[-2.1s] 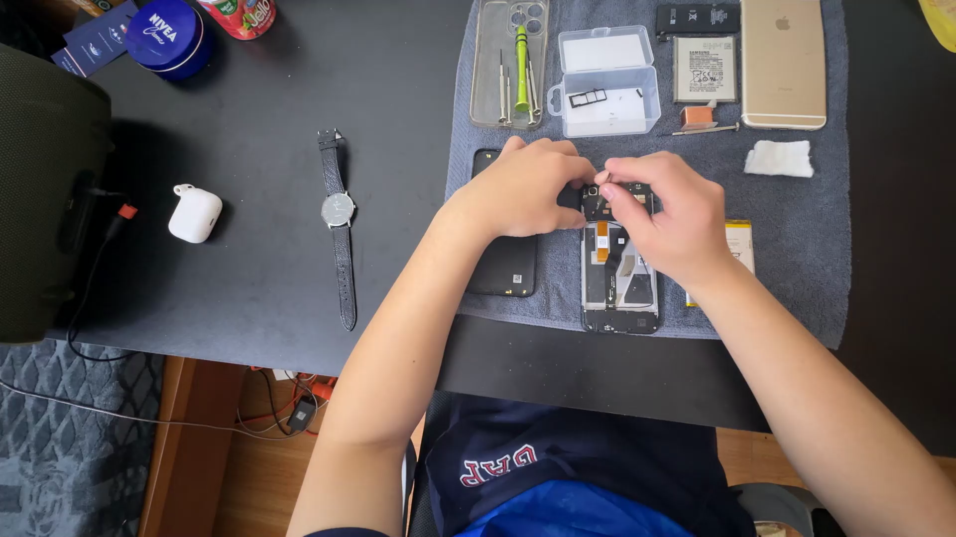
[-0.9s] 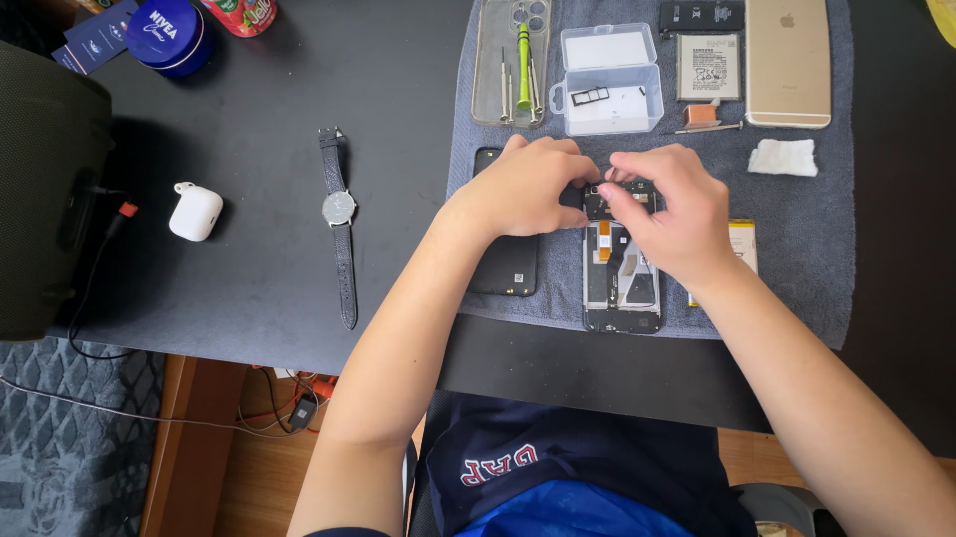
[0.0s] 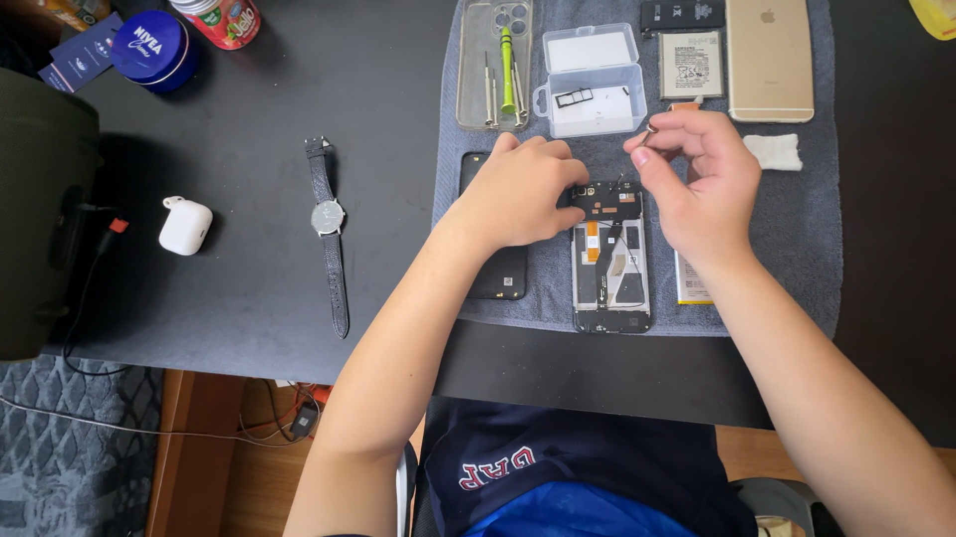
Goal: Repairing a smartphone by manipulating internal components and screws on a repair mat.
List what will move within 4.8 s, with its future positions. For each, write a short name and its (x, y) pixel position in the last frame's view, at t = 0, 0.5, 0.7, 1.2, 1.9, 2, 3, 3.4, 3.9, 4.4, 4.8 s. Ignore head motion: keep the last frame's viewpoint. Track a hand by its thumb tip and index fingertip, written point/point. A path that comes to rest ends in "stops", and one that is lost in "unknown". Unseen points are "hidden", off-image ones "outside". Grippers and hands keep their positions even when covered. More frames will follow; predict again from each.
small silver precision screwdriver: (639, 142) (645, 144) (644, 143) (625, 151) (621, 156) stops
left hand: (575, 216)/(579, 189) (574, 213)/(579, 214) (576, 213)/(578, 203) (586, 227)/(580, 187) stops
right hand: (636, 148)/(655, 124) (644, 140)/(663, 119) (645, 137)/(659, 120) (625, 145)/(635, 128) (622, 147)/(631, 131) (623, 146)/(631, 131) (618, 146)/(623, 127) stops

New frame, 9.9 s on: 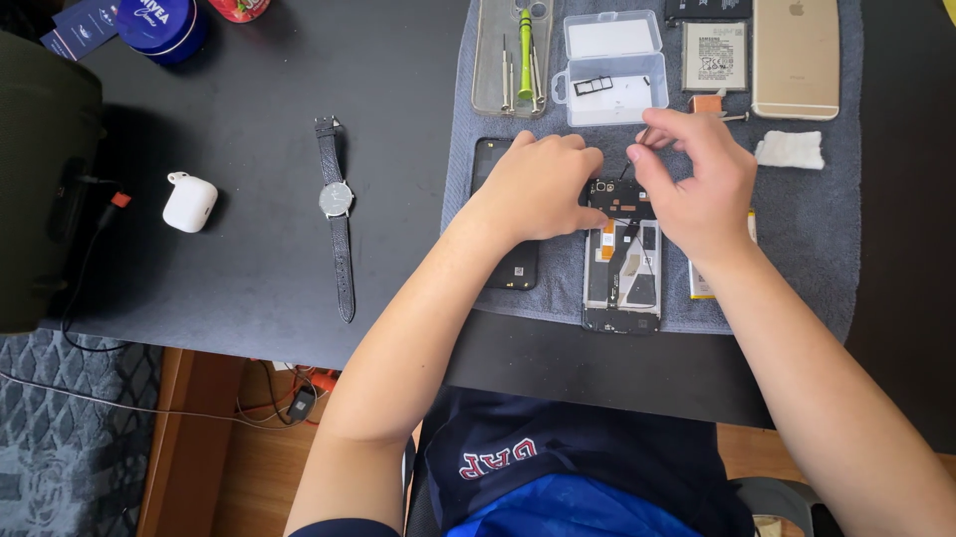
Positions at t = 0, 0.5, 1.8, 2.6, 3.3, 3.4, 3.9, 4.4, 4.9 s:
small silver precision screwdriver: (638, 148) (662, 126) (620, 135) stops
right hand: (636, 142)/(645, 113) (667, 122)/(688, 81) (618, 131)/(625, 115) (619, 134)/(631, 121) (618, 136)/(621, 120) (610, 139)/(620, 119) (621, 132)/(624, 115) stops

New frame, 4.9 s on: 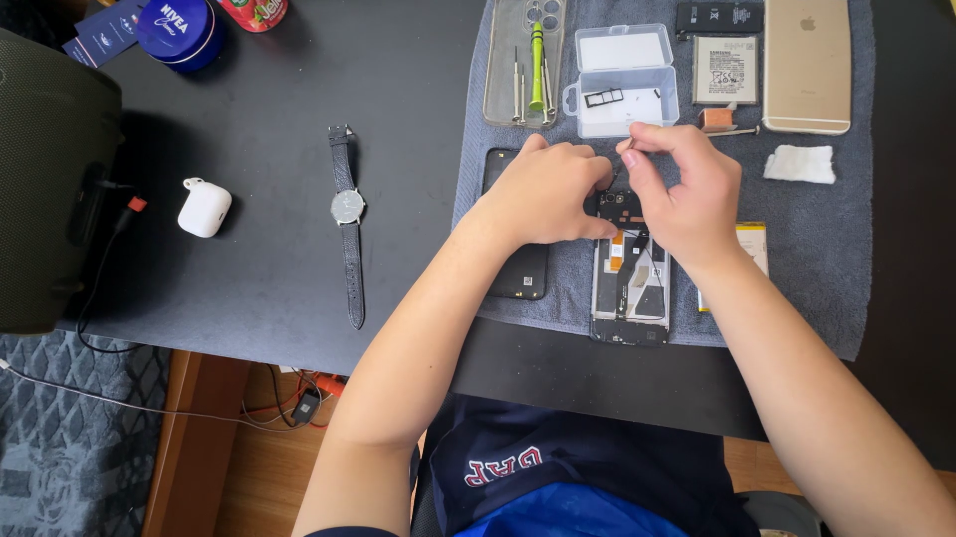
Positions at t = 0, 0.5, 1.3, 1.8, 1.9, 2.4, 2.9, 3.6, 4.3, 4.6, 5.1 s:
small silver precision screwdriver: (626, 151) (625, 150) (624, 152) (624, 151) (624, 152) (625, 150) (626, 150) (621, 153) (631, 147) (717, 106) (693, 150)
right hand: (629, 149)/(631, 131) (624, 152)/(629, 131) (626, 151)/(627, 130) (628, 149)/(632, 132) (626, 150)/(631, 132) (618, 156)/(631, 133) (626, 151)/(633, 131) (629, 150)/(624, 129) (636, 149)/(634, 129) (717, 107)/(736, 88) (700, 160)/(685, 141)

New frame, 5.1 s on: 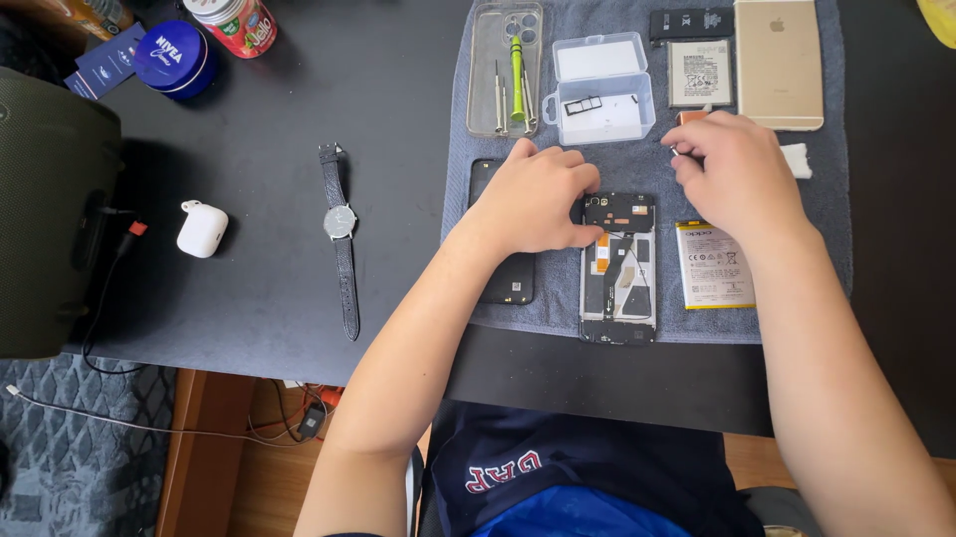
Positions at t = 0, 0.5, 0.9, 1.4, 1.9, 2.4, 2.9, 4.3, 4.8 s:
small silver precision screwdriver: (674, 151) (695, 174) (715, 196) stops
black plastic motherboard cover: (618, 212) (623, 190) (650, 200) (642, 206) (668, 174) (666, 175) (665, 176) (674, 175) (673, 172)
left hand: (599, 236)/(579, 201) (606, 214)/(591, 172) (617, 221)/(619, 185) (606, 180)/(618, 184) (576, 230)/(582, 240) (575, 229)/(579, 242) (581, 225)/(585, 236) (583, 239)/(606, 250) (584, 234)/(630, 229)
right hand: (681, 160)/(666, 143) (642, 236)/(637, 164) (654, 237)/(653, 183) (651, 241)/(647, 189) (670, 210)/(681, 159) (668, 211)/(677, 158) (669, 213)/(676, 160) (675, 210)/(684, 154) (675, 207)/(682, 150)

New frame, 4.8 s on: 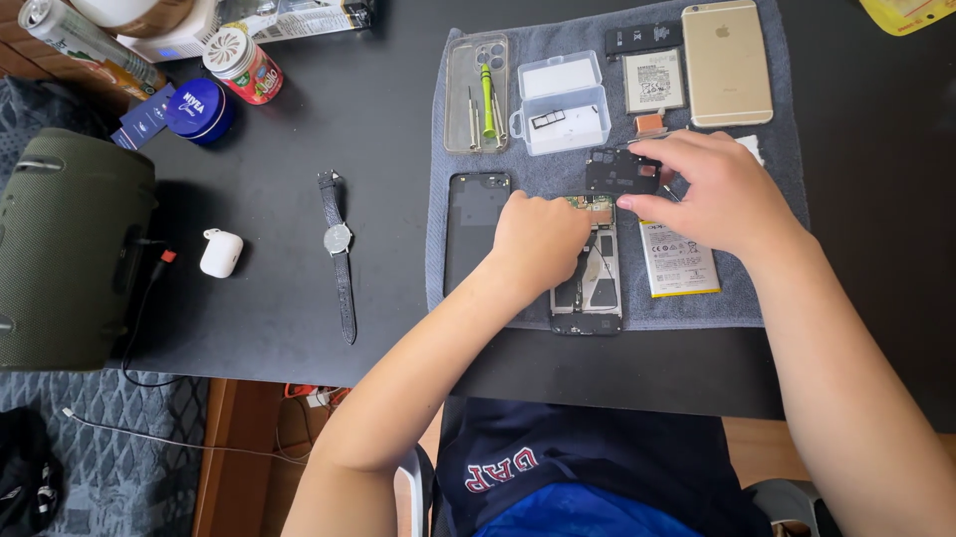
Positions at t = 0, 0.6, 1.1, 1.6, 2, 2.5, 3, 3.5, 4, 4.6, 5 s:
left hand: (557, 236)/(600, 229) (554, 241)/(561, 239) (532, 242)/(535, 246) (543, 266)/(543, 269) (547, 270)/(552, 265) (549, 266)/(546, 278) (553, 268)/(554, 275) (553, 268)/(553, 281) (547, 267)/(558, 269) (560, 265)/(552, 258) (552, 121)/(554, 124)

